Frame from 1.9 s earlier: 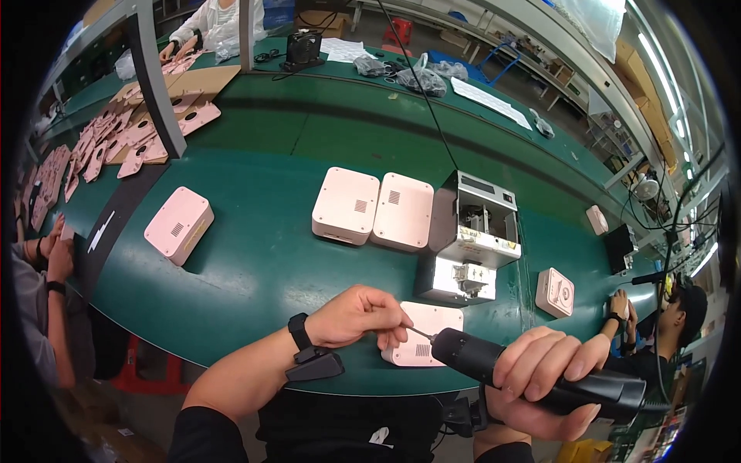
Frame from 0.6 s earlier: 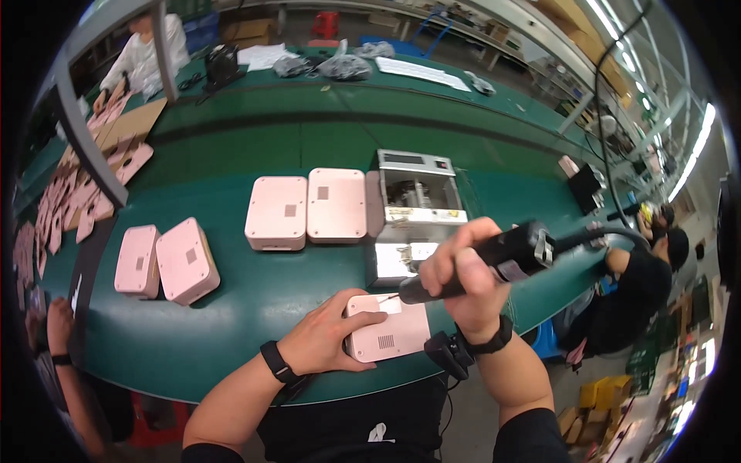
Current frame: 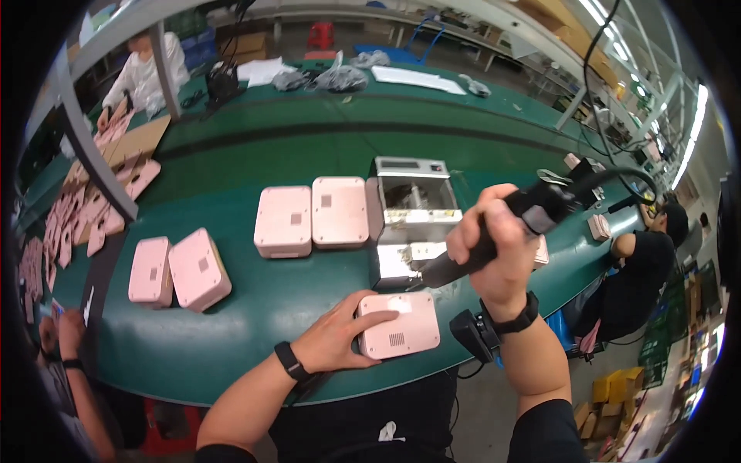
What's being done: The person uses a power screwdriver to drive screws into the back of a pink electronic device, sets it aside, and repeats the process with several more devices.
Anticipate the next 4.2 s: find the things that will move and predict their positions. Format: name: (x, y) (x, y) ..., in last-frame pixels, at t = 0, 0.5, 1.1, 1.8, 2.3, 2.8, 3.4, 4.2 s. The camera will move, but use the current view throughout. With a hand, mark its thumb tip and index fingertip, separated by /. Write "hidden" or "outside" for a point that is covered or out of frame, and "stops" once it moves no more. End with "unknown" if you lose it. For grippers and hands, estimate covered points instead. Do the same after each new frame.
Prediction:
black power screwdriver: (498, 235) (440, 253) (508, 232) (530, 286) (518, 301) (510, 298) (507, 226) (493, 321)
right hand: (494, 203)/(484, 203) (406, 249)/(408, 236) (496, 205)/(488, 201) (532, 269)/(515, 265) (517, 294)/(505, 283) (499, 293)/(489, 280) (502, 198)/(489, 202) (509, 323)/(490, 301)

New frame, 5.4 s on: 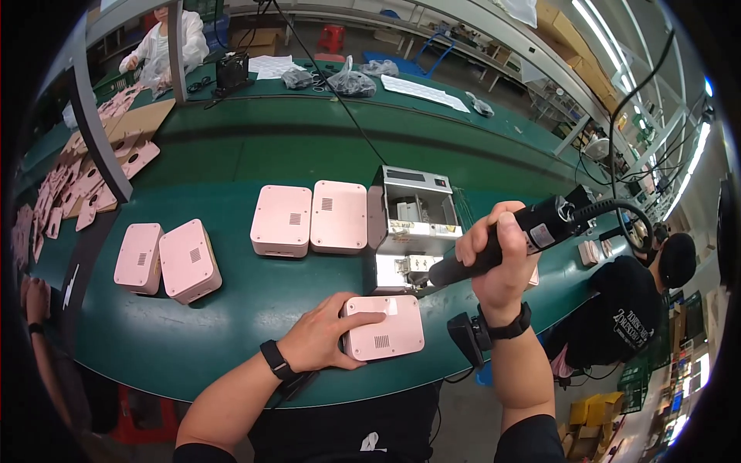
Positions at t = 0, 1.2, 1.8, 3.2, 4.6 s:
black power screwdriver: (507, 241) (432, 355) (525, 379) (528, 374) (497, 224)
pink electronic device: (382, 328) (375, 326) (421, 332) (525, 299) (525, 299)
pink electronic device: (189, 260) (189, 260) (189, 260) (192, 257) (383, 332)
left hand: (360, 359)/(382, 316) (363, 359)/(386, 316) (369, 354)/(378, 313) (222, 280)/(198, 243) (360, 367)/(382, 321)
right hand: (509, 219)/(496, 220) (424, 379)/(424, 334) (529, 381)/(524, 364) (547, 371)/(534, 360) (486, 202)/(482, 205)

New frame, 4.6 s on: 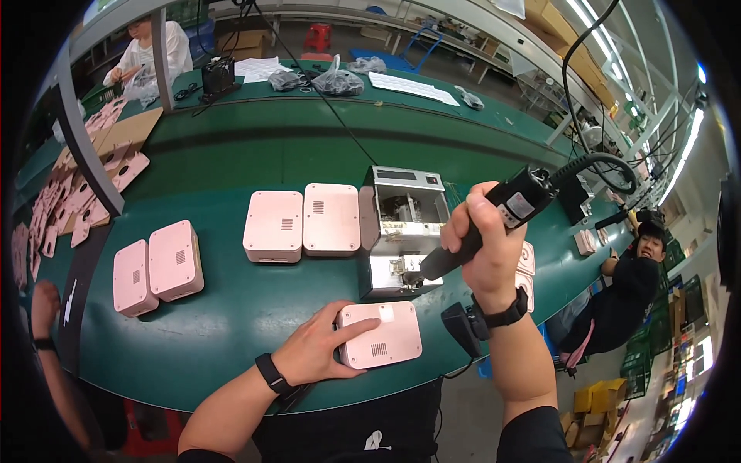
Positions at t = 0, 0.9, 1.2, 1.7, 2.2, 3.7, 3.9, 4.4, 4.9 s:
black power screwdriver: (489, 222) (492, 268) (488, 264) (498, 235) (478, 255) (470, 259) (449, 268) (415, 279) (491, 244)
right hand: (476, 201)/(473, 203) (482, 253)/(478, 252) (475, 254)/(471, 253) (501, 206)/(491, 210) (474, 231)/(462, 230) (471, 231)/(460, 230) (430, 256)/(422, 245) (392, 279)/(393, 263) (485, 215)/(471, 210)

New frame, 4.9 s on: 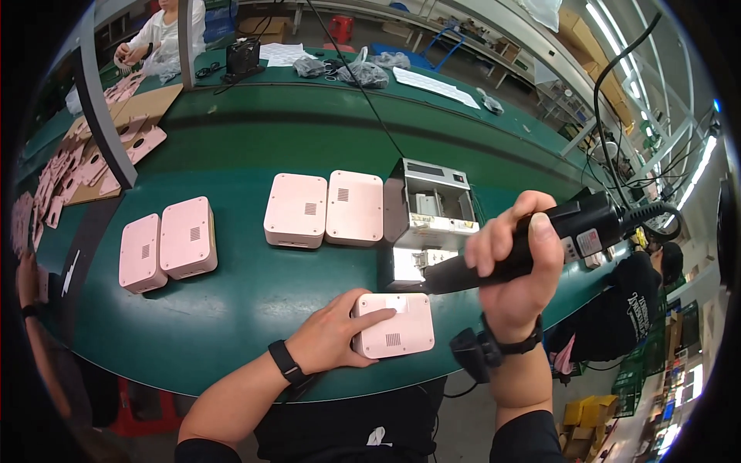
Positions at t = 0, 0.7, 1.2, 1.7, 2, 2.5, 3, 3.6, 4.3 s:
black power screwdriver: (527, 245) (524, 271) (525, 320) (534, 301) (525, 239) (520, 336) (499, 339) (529, 240) (466, 355)
right hand: (524, 217)/(510, 212) (535, 239)/(518, 240) (540, 310)/(520, 302) (551, 286)/(527, 278) (543, 211)/(523, 212) (564, 332)/(526, 315) (524, 346)/(500, 325) (546, 215)/(524, 215) (498, 376)/(470, 333)

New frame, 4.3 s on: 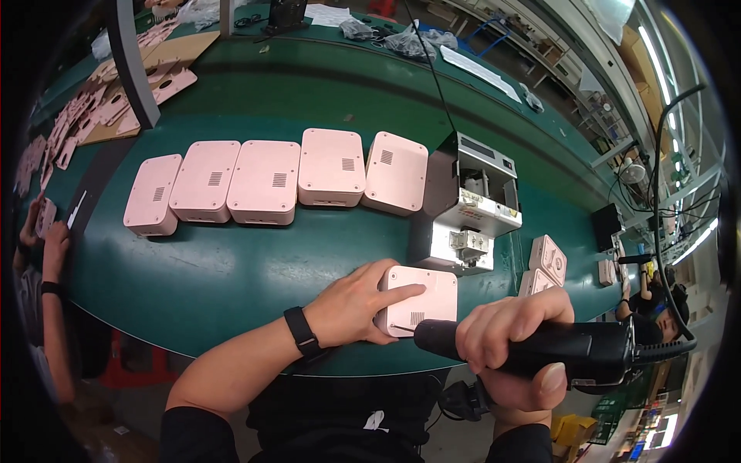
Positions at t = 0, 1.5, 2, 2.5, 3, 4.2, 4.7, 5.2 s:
black power screwdriver: (527, 348) (539, 386) (525, 366) (527, 376) (527, 410) hidden hidden hidden
pink electronic device: (537, 286) (537, 286) (537, 286) (538, 292) (560, 245) hidden hidden hidden
pink electronic device: (418, 301) (434, 324) (487, 318) (510, 325) (539, 253) hidden hidden hidden
pink electronic device: (153, 194) (153, 194) (153, 194) (153, 194) (153, 194) (159, 248) (298, 320) (411, 315)
pink electronic device: (548, 258) (548, 258) (548, 258) (549, 260) (561, 211) hidden hidden hidden
left hand: (387, 334)/(423, 288) (441, 322)/(431, 308) (480, 326)/(484, 293) (501, 346)/(525, 330) (530, 262)/(549, 243) (191, 286)/(162, 253) (317, 354)/(314, 323) (390, 367)/(411, 343)
right hand: (566, 374)/(526, 325) (541, 376)/(539, 369) (523, 348)/(528, 348) (528, 360)/(531, 362) (530, 397)/(537, 393) unknown

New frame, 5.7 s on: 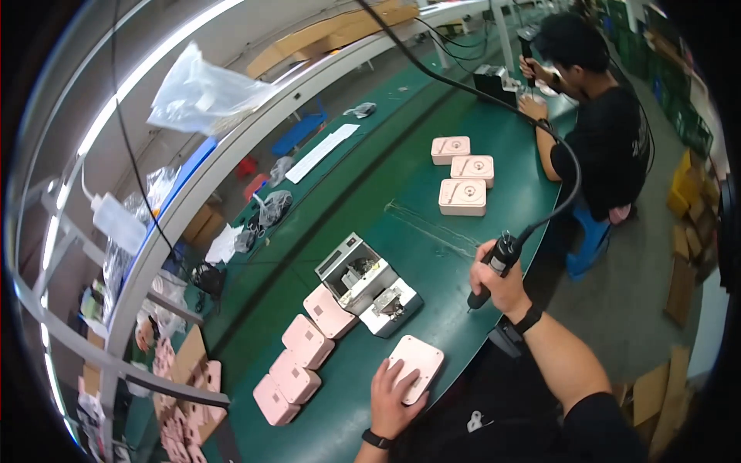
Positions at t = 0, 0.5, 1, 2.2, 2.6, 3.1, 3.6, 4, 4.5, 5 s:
black power screwdriver: (493, 270) (451, 255) (477, 244) (367, 263) (392, 271) (398, 272) (384, 269) (377, 279) (370, 295) (382, 281)
pink electronic device: (413, 368) (394, 349) (429, 330) (400, 352) stops
left hand: (430, 392)/(422, 370) (424, 373)/(405, 353) (457, 365)/(437, 347) (419, 376)/(390, 343) stops
right hand: (476, 268)/(481, 260) (436, 241)/(439, 239) (461, 226)/(472, 243) (347, 255)/(351, 253) (375, 267)/(378, 261) (383, 271)/(387, 263) (369, 260)/(370, 255) (362, 269)/(363, 266) (357, 292)/(360, 284) (367, 275)/(367, 267)

